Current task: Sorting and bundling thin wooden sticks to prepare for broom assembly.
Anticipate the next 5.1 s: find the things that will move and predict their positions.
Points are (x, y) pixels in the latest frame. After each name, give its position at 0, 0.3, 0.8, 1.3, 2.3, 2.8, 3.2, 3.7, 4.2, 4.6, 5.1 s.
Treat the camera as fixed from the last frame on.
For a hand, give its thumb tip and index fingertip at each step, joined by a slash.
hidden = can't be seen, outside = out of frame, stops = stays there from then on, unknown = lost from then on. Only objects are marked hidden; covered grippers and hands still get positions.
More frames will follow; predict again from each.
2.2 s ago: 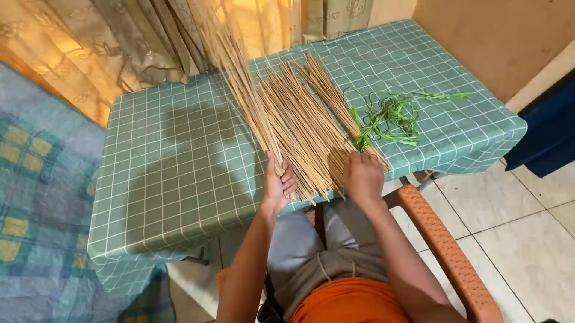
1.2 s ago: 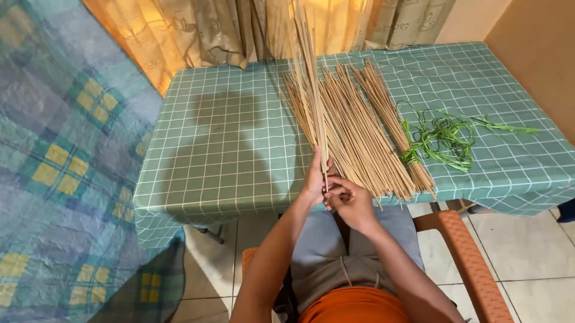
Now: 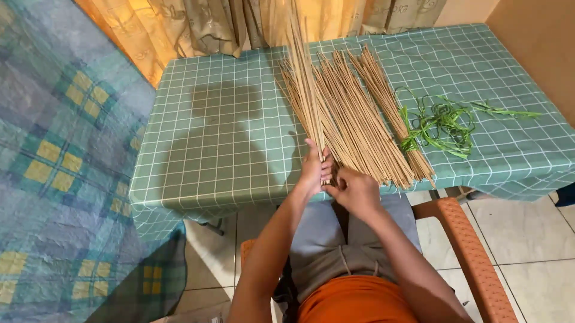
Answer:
left hand: (303, 136)/(327, 155) (303, 139)/(325, 156) (303, 139)/(325, 156) (302, 139)/(325, 155) (307, 140)/(329, 157) (336, 145)/(331, 155) (339, 145)/(332, 158) (330, 147)/(333, 160) (324, 139)/(327, 156) (308, 138)/(326, 155) (317, 137)/(327, 154)
right hand: (327, 190)/(344, 188) (336, 173)/(352, 179) (374, 168)/(379, 166) (381, 161)/(386, 161) (353, 176)/(351, 170) (342, 182)/(343, 178) (334, 184)/(334, 179) (370, 168)/(375, 163) (376, 164)/(378, 163) (392, 155)/(390, 153) (384, 159)/(384, 156)

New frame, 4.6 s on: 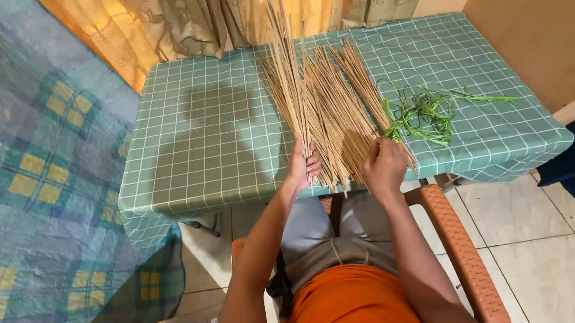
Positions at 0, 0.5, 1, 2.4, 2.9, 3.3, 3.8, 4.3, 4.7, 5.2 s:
bunch of thin wooden sticks: (292, 90) (290, 88) (288, 87) (286, 91) (286, 91) (287, 89) (287, 91) (280, 89) stops
single thin wooden stick: hidden hidden hidden hidden hidden hidden (368, 81) (295, 102) hidden hidden
left hand: (294, 133)/(312, 149) (302, 132)/(313, 148) (317, 138)/(319, 150) (289, 133)/(312, 148) (289, 134)/(309, 149) (290, 134)/(310, 149) (291, 134)/(310, 148) (313, 136)/(314, 149) (309, 136)/(310, 144) (307, 132)/(310, 148)
right hand: (376, 145)/(374, 143) (369, 150)/(369, 147) (317, 173)/(321, 169) (318, 168)/(322, 166) (358, 158)/(363, 160) (378, 145)/(379, 141) (373, 149)/(376, 130) (312, 171)/(313, 155) (326, 194)/(322, 162) (312, 187)/(319, 165)

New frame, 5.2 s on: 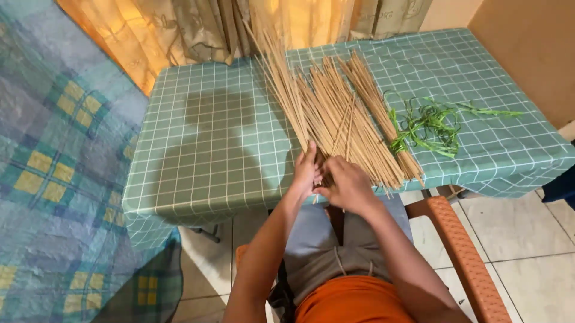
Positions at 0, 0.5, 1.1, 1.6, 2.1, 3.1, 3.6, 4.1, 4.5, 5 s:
bunch of thin wooden sticks: (287, 94) (242, 108) (288, 84) (280, 92) (282, 95) (289, 100) (284, 95) stops
single thin wooden stick: (349, 141) (349, 141) (349, 141) (349, 141) (349, 141) (349, 141) (349, 141) (349, 141) (349, 141) (320, 136)
left hand: (314, 140)/(316, 155) (269, 148)/(274, 169) (306, 135)/(308, 154) (303, 138)/(307, 156) (289, 139)/(308, 153) (318, 145)/(317, 153) (302, 138)/(313, 153) (294, 138)/(310, 155) (283, 138)/(308, 148) (285, 138)/(309, 148)
right hand: (317, 194)/(325, 173) (363, 185)/(365, 175) (396, 187)/(399, 184) (320, 199)/(328, 196) (328, 195)/(336, 181) (315, 182)/(315, 172) (312, 190)/(317, 181) (313, 188)/(321, 169) (317, 203)/(314, 195) (315, 191)/(325, 175)

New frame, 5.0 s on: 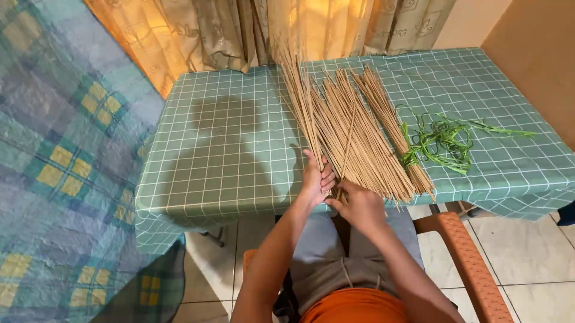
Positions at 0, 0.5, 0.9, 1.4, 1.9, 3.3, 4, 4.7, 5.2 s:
single thin wooden stick: (346, 151) (334, 141) (333, 136) hidden hidden hidden hidden hidden hidden
single thin wooden stick: hidden hidden hidden hidden hidden hidden (360, 126) (359, 118) (322, 130)
left hand: (302, 149)/(326, 160) (307, 148)/(328, 161) (322, 150)/(328, 161) (331, 150)/(332, 166) (315, 145)/(327, 163) (311, 147)/(328, 164) (312, 149)/(327, 166) (313, 150)/(330, 165) (337, 152)/(333, 168)
right hand: (330, 203)/(340, 188) (349, 191)/(347, 182) (349, 180)/(351, 170) (329, 204)/(330, 190) (333, 214)/(338, 202) (357, 193)/(363, 180) (379, 176)/(380, 166) (368, 175)/(369, 186) (333, 192)/(334, 198)

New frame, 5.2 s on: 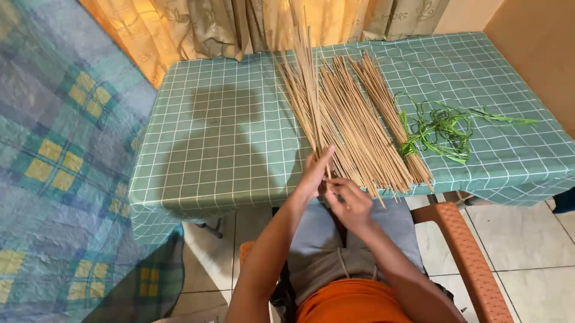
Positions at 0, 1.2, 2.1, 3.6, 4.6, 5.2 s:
bunch of thin wooden sticks: (307, 97) (281, 96) (306, 87) (337, 89) (350, 91) (352, 87)
left hand: (333, 143)/(330, 159) (310, 136)/(315, 163) (354, 123)/(346, 145) (380, 178)/(365, 199) (382, 151)/(364, 149) (378, 167)/(362, 158)
right hand: (329, 184)/(330, 191) (321, 192)/(321, 192) (392, 201)/(371, 163) (331, 101)/(327, 115) (339, 100)/(356, 123) (342, 101)/(348, 117)

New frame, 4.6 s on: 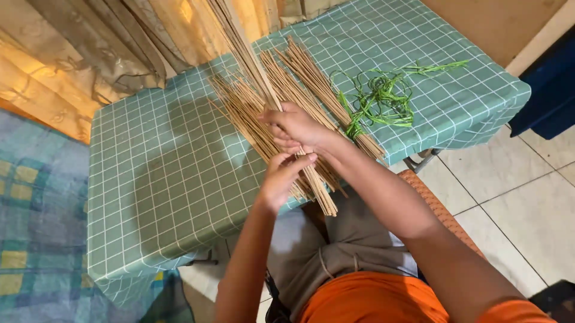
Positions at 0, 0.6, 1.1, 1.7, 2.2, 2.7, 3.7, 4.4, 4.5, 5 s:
bunch of thin wooden sticks: (270, 97) (270, 92) (257, 94) (221, 93) (205, 117) (215, 137) (205, 168) (201, 163) (195, 164) (213, 146)
green plastic twine: (385, 97) (385, 97) (385, 97) (385, 97) (385, 97) (385, 93) (370, 98) (360, 106) (361, 106) (357, 104)
left hand: (323, 148)/(310, 146) (325, 165)/(310, 157) (322, 171)/(318, 181) (322, 177)/(326, 182) (314, 175)/(318, 182) (309, 176)/(313, 183) (288, 168)/(302, 174) (291, 170)/(302, 179) (285, 167)/(296, 177) (298, 176)/(304, 188)
right hand: (260, 110)/(285, 131) (263, 111)/(274, 127) (259, 113)/(257, 127) (250, 130)/(254, 142) (312, 121)/(300, 116) (362, 121)/(365, 115) (339, 114)/(337, 107) (316, 153)/(307, 151) (322, 146)/(313, 145) (332, 119)/(329, 118)

